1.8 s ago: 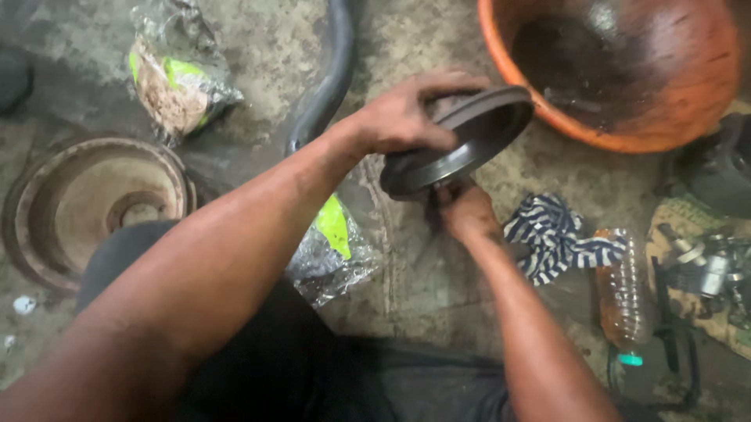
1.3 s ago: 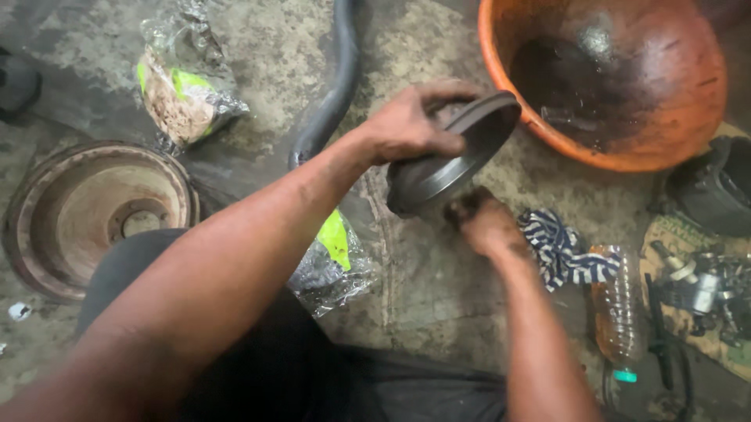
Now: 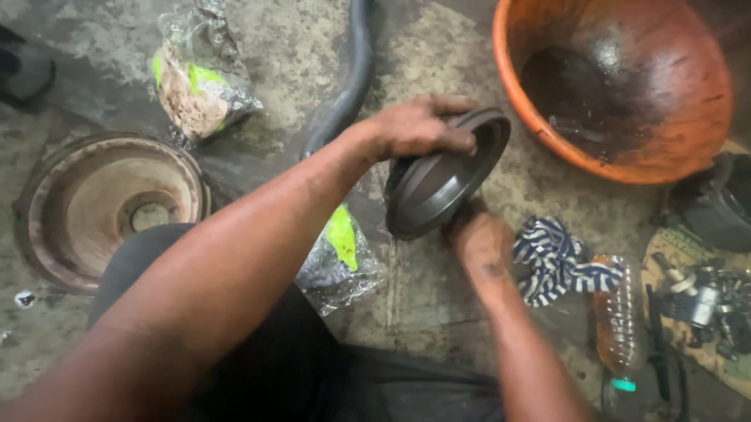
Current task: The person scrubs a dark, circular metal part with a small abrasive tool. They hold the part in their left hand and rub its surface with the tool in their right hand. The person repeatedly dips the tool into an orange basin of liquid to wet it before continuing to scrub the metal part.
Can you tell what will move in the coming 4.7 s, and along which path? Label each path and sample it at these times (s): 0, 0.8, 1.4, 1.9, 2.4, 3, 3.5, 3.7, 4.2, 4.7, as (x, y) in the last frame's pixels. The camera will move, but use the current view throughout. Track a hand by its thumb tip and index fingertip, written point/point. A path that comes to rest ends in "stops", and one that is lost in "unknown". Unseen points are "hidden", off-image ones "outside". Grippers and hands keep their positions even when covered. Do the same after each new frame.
small dark abrasive piece: (460, 218) (450, 226) (467, 208) (444, 225) (471, 203) (526, 173) (521, 159) (519, 152) (518, 153) hidden
left hand: (469, 150)/(484, 112) (473, 162)/(488, 105) (480, 163)/(503, 107) (476, 166)/(501, 112) (498, 143)/(477, 105) (485, 150)/(486, 110) (467, 165)/(495, 114) (470, 171)/(504, 122) (470, 171)/(501, 126) (479, 168)/(504, 121)
right hand: (455, 211)/(462, 210) (448, 219)/(455, 216) (461, 203)/(468, 209) (441, 210)/(450, 217) (481, 196)/(475, 196) (529, 173)/(530, 167) (531, 161)/(535, 153) (530, 156)/(531, 144) (533, 159)/(531, 148) (525, 159)/(527, 153)

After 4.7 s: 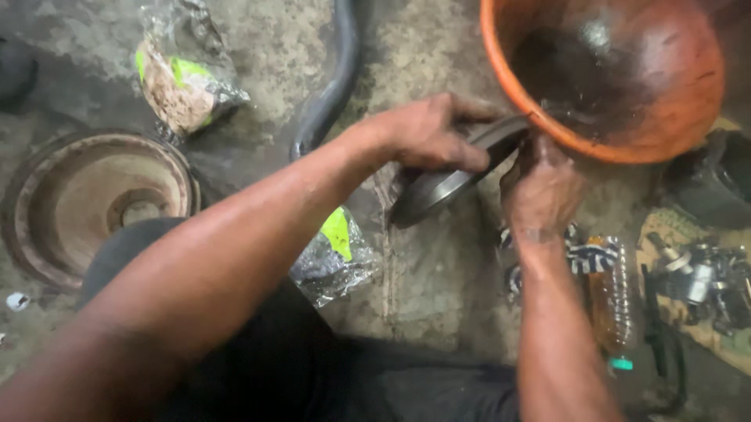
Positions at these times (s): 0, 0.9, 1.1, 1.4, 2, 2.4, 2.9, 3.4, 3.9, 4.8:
small dark abrasive piece: hidden hidden hidden hidden hidden hidden hidden (426, 204) (430, 214) (432, 219)
left hand: (479, 165)/(504, 115) (489, 176)/(514, 122) (482, 168)/(512, 114) (478, 189)/(520, 136) (486, 186)/(523, 133) (490, 173)/(512, 119) (514, 141)/(512, 107) (493, 117)/(493, 105) (489, 117)/(490, 109) (491, 134)/(504, 114)
right hand: (525, 153)/(527, 147) (495, 173)/(499, 174) (547, 150)/(542, 151) (454, 205)/(449, 210) (481, 190)/(494, 192) (494, 183)/(498, 176) (523, 147)/(534, 133) (428, 204)/(432, 192) (417, 215)/(427, 200) (435, 232)/(423, 216)

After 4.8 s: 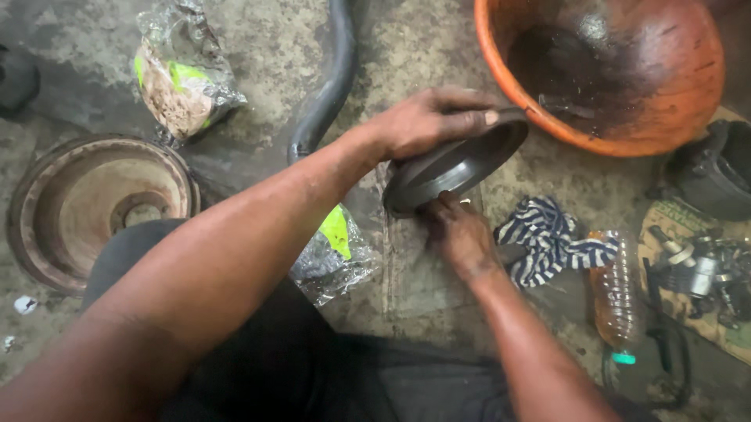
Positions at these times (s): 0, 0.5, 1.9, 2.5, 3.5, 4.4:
small dark abrasive piece: (433, 213) (465, 205) (445, 210) (433, 212) (438, 215) (466, 211)
right hand: (436, 226)/(424, 211) (456, 199)/(461, 195) (434, 207)/(437, 200) (421, 216)/(431, 213) (430, 213)/(437, 208) (452, 202)/(460, 201)

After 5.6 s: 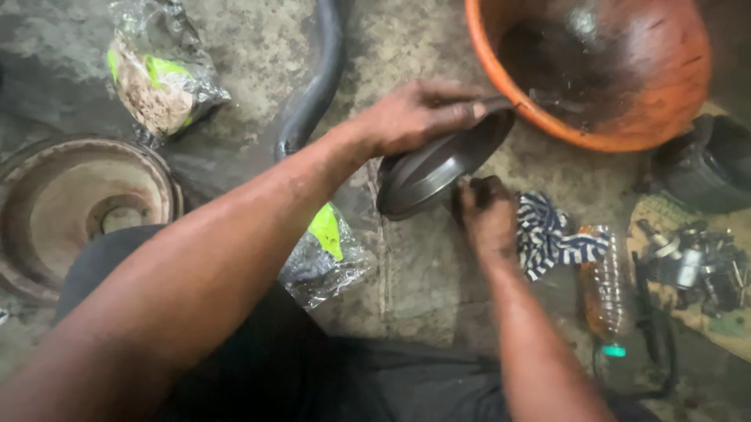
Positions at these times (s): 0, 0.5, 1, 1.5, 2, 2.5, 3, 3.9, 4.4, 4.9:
small dark abrasive piece: (468, 191) (455, 203) (445, 204) (472, 189) (438, 210) (450, 202) (415, 200) (454, 195) (472, 193) (442, 210)
left hand: (476, 115)/(480, 97) (476, 122)/(486, 105) (481, 117)/(489, 97) (483, 118)/(489, 98) (483, 119)/(495, 103) (486, 113)/(495, 96) (485, 102)/(476, 82) (474, 129)/(485, 97) (477, 140)/(485, 107) (479, 129)/(487, 98)
right hand: (462, 184)/(470, 189) (440, 195)/(449, 190) (434, 200)/(440, 192) (462, 186)/(471, 184) (428, 207)/(433, 199) (436, 198)/(455, 196) (411, 216)/(413, 193) (498, 197)/(485, 181) (477, 187)/(480, 183) (442, 197)/(462, 199)

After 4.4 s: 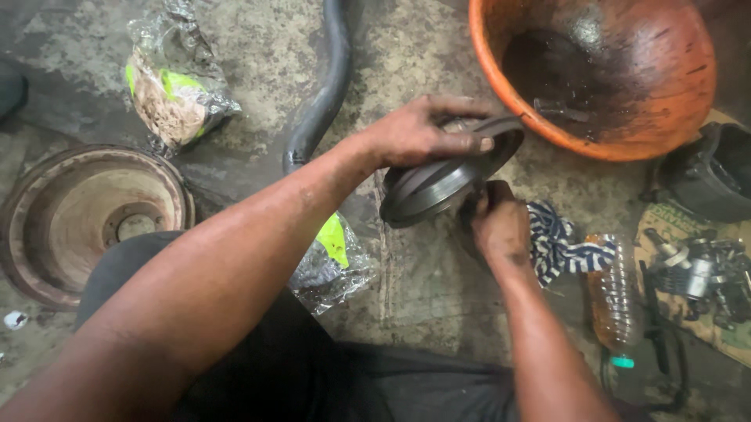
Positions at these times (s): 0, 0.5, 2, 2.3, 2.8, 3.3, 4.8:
small dark abrasive piece: (479, 199) (449, 216) (421, 225) (423, 226) (429, 222) (449, 216) (436, 219)
left hand: (482, 149)/(490, 115) (483, 138)/(492, 106) (482, 143)/(491, 108) (480, 144)/(487, 110) (477, 137)/(486, 106) (478, 148)/(487, 114) (467, 171)/(473, 103)
right hand: (484, 193)/(486, 190) (449, 203)/(469, 205) (422, 224)/(427, 215) (420, 222)/(423, 213) (424, 219)/(425, 210) (439, 212)/(441, 207) (425, 214)/(428, 210)

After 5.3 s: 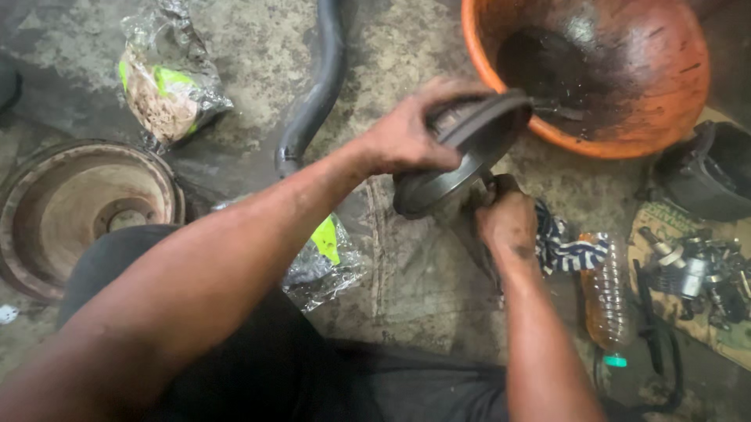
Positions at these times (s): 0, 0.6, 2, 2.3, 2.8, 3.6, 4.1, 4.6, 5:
small dark abrasive piece: (485, 190) (461, 206) (467, 201) (466, 200) (420, 225) (440, 213) (419, 212) (427, 213) (432, 214)
left hand: (453, 164)/(491, 91) (456, 170)/(494, 110) (458, 173)/(494, 106) (457, 171)/(492, 108) (459, 169)/(498, 109) (457, 158)/(491, 100) (453, 158)/(483, 101) (452, 157)/(486, 102) (451, 156)/(480, 101)
right hand: (484, 185)/(490, 184) (455, 199)/(459, 206) (469, 202)/(475, 210) (458, 200)/(466, 212) (421, 216)/(430, 216) (429, 213)/(441, 216) (412, 214)/(414, 213) (423, 206)/(425, 197) (418, 207)/(424, 197)

